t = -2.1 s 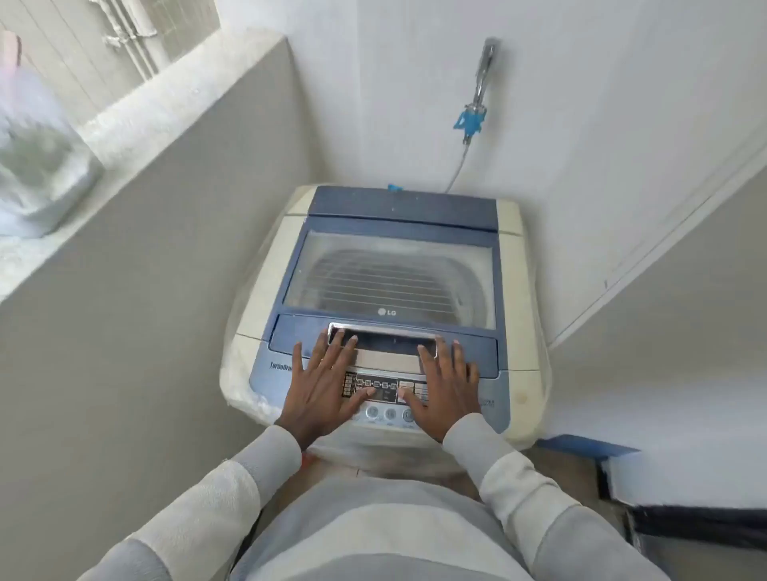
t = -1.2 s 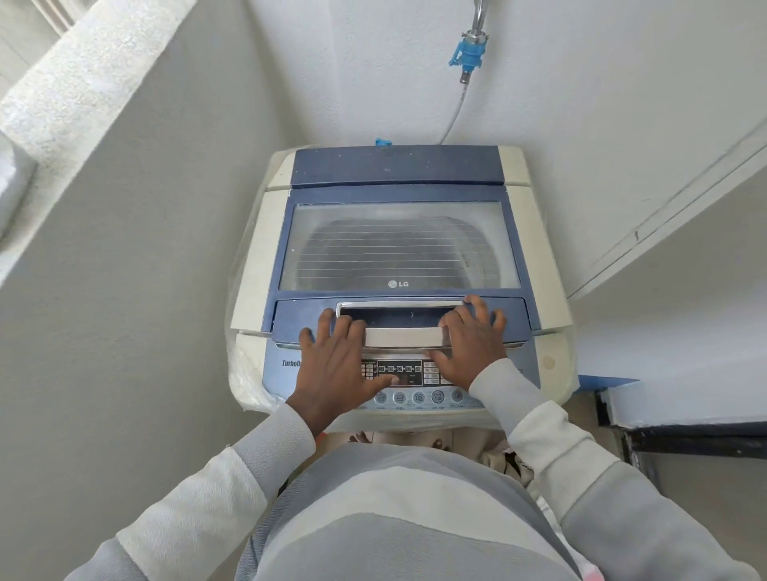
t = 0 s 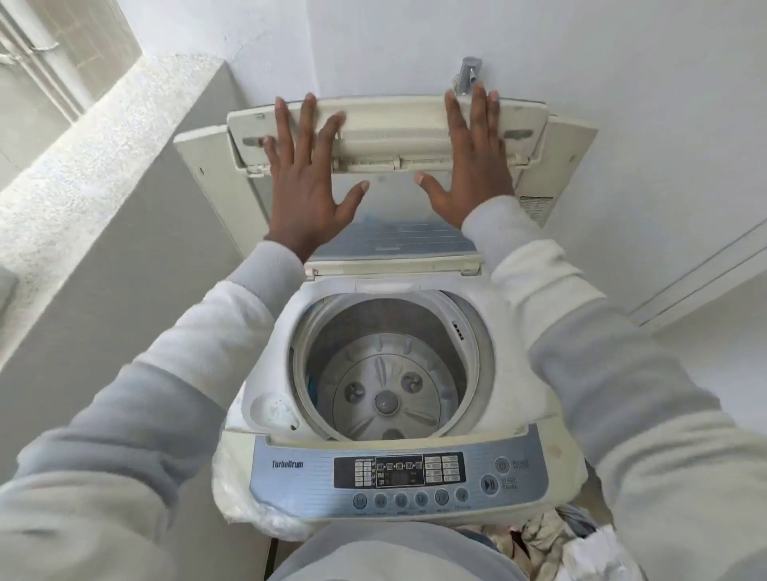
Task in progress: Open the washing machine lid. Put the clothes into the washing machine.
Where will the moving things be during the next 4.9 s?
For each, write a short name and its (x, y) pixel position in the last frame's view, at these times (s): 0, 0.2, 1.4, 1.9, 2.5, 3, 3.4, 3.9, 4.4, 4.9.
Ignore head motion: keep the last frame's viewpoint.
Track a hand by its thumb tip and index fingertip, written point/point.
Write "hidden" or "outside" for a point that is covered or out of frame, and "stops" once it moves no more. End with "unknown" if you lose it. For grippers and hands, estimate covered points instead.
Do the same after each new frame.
washing machine lid: (389, 192) (387, 178) (410, 196) (687, 408) stops
white garment: (599, 558) (599, 558) (599, 558) (599, 558) (599, 558) (599, 558) outside outside outside outside
left hand: (369, 177)/(336, 118) (378, 166)/(340, 96) (369, 246)/(342, 187) (454, 427)/(456, 367) outside outside outside outside outside outside
right hand: (422, 173)/(457, 95) (411, 168)/(446, 80) (421, 226)/(438, 169) (470, 439)/(503, 391) outside outside outside outside outside outside

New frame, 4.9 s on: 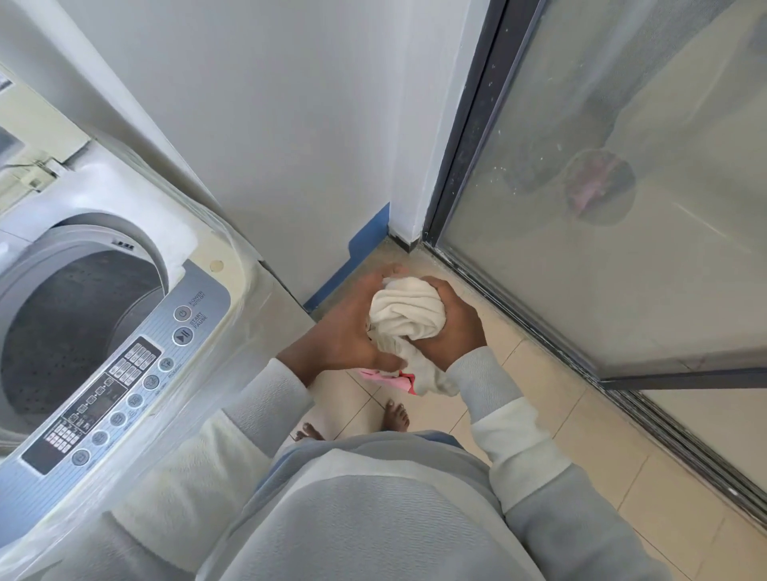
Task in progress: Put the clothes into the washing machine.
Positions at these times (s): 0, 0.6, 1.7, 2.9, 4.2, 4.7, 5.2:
white garment: (407, 317) (408, 326) (419, 321) (387, 313) (142, 334) (142, 334) hidden
left hand: (407, 363)/(404, 276) (383, 318)/(390, 287) (407, 350)/(399, 289) (345, 318)/(340, 287) outside/(23, 334) (256, 274)/(224, 235) (384, 346)/(366, 312)
right hand: (399, 323)/(412, 284) (403, 362)/(419, 269) (410, 368)/(430, 289) (402, 302)/(407, 277) (61, 238)/(89, 268) (255, 237)/(274, 208) (409, 342)/(418, 322)

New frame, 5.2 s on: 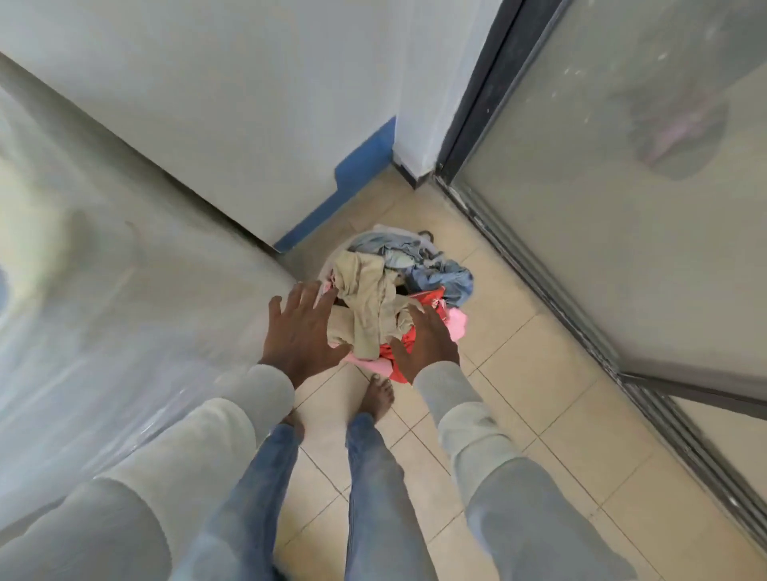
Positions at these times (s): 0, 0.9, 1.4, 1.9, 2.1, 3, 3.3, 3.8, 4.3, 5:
beige buttoned garment: (372, 294) (377, 297) (395, 377) (362, 426) (386, 433) (408, 458) (464, 436) (446, 537) (468, 554) (536, 572)
left hand: (353, 341)/(333, 285) (378, 349)/(347, 295) (337, 342)/(366, 350) (367, 465)/(323, 252) (388, 440)/(402, 300) (379, 423)/(416, 342) (410, 433)/(455, 333) (391, 443)/(420, 348) (403, 543)/(425, 283) outside/(494, 325)
right hand: (392, 336)/(409, 305) (391, 300)/(386, 291) (513, 344)/(541, 282) (408, 406)/(395, 357) (392, 394)/(372, 348) (379, 484)/(450, 346) (396, 467)/(459, 337) outside/(539, 365) (432, 530)/(499, 382) (496, 526)/(510, 320)

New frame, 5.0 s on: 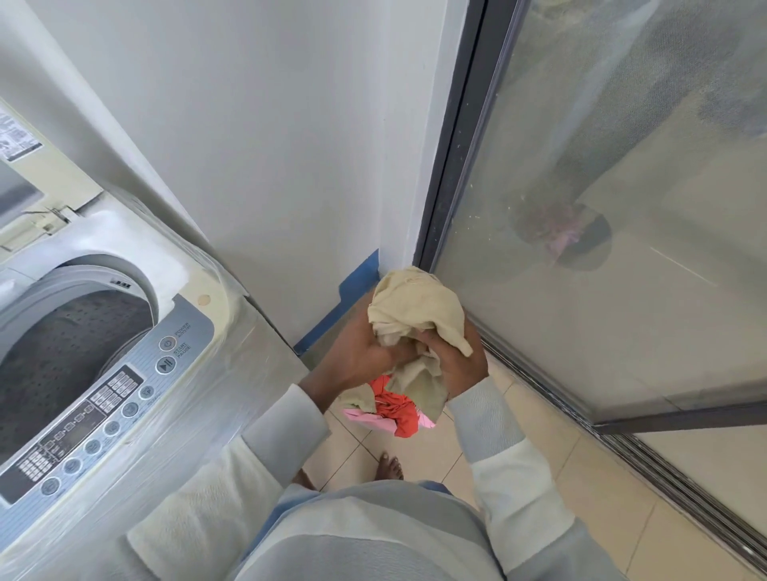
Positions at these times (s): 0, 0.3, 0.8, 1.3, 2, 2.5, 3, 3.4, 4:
beige buttoned garment: (416, 317) (376, 323) (192, 295) outside (41, 356) hidden hidden hidden hidden
red shirt with white trim: (395, 407) (395, 407) (395, 407) (395, 407) (395, 407) (395, 407) (380, 354) (380, 334) (391, 332)
left hand: (425, 345)/(412, 293) (390, 333)/(377, 292) (176, 287)/(184, 281) outside/(7, 358) (124, 303)/(94, 279) (345, 387)/(338, 360) (355, 417)/(352, 399) (381, 380)/(370, 355) (383, 319)/(388, 315)
right hand: (413, 326)/(423, 299) (377, 341)/(370, 295) (241, 273)/(246, 260) (29, 287)/(31, 327) (143, 302)/(168, 274) (363, 391)/(373, 371) (392, 399)/(391, 391) (389, 369)/(386, 364) (425, 335)/(422, 310)

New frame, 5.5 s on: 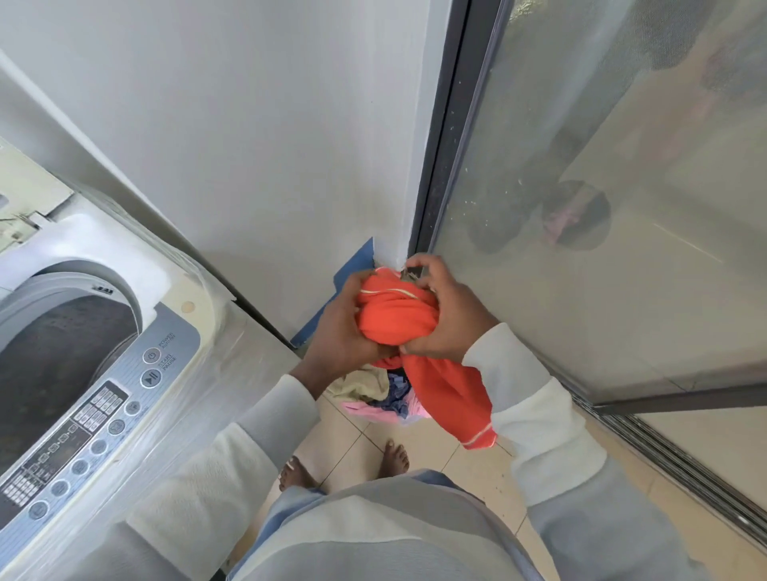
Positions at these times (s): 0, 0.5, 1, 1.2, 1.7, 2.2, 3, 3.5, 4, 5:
red shirt with white trim: (400, 317) (414, 329) (416, 313) (421, 314) (403, 306) (383, 305) (181, 306) (73, 356) (123, 357) (123, 357)
left hand: (408, 350)/(386, 274) (407, 353)/(405, 277) (399, 341)/(392, 282) (412, 348)/(400, 283) (406, 351)/(393, 268) (372, 362)/(352, 291) (67, 328)/(90, 311) outside outside/(7, 364) (359, 387)/(350, 361)
right hand: (398, 352)/(401, 269) (408, 356)/(437, 288) (417, 350)/(443, 261) (420, 354)/(444, 276) (392, 348)/(404, 271) (375, 336)/(402, 282) (131, 277)/(156, 293) (15, 296)/(36, 330) (32, 287)/(63, 316) (378, 386)/(387, 365)

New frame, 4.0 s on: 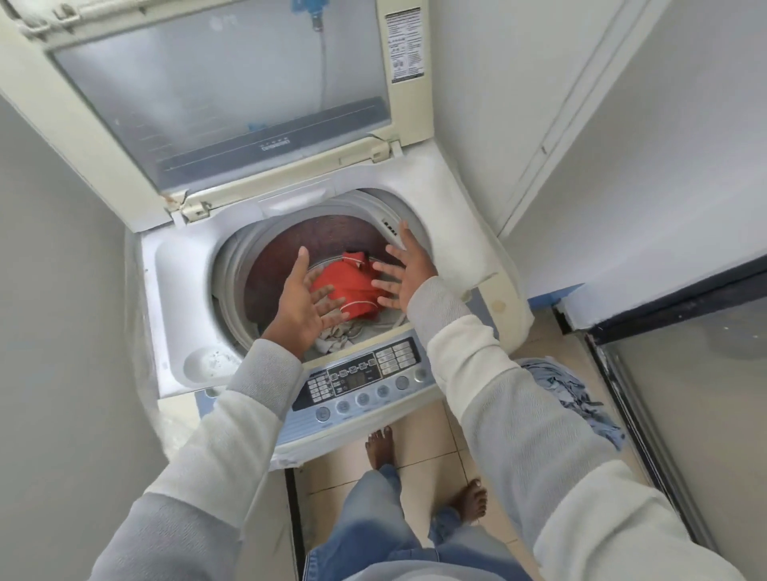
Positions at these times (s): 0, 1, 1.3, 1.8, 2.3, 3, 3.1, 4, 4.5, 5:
pale tan cloth: (498, 416) (498, 416) (498, 416) (543, 426) (602, 454) (662, 448) (656, 446) (683, 465) (710, 457) (741, 458)
left hand: (308, 249)/(331, 268) (529, 438)/(528, 405) (521, 446)/(527, 416) (551, 418)/(558, 415) (698, 477)/(718, 416) (762, 511)/(709, 461) outside/(721, 467) (726, 494)/outside outside outside
right hand: (397, 222)/(381, 249) (547, 450)/(562, 434) (555, 426)/(572, 415) (544, 462)/(571, 427) (656, 459)/(652, 438) (711, 529)/(751, 452) (680, 495)/(731, 461) outside/(756, 476) (765, 524)/outside outside

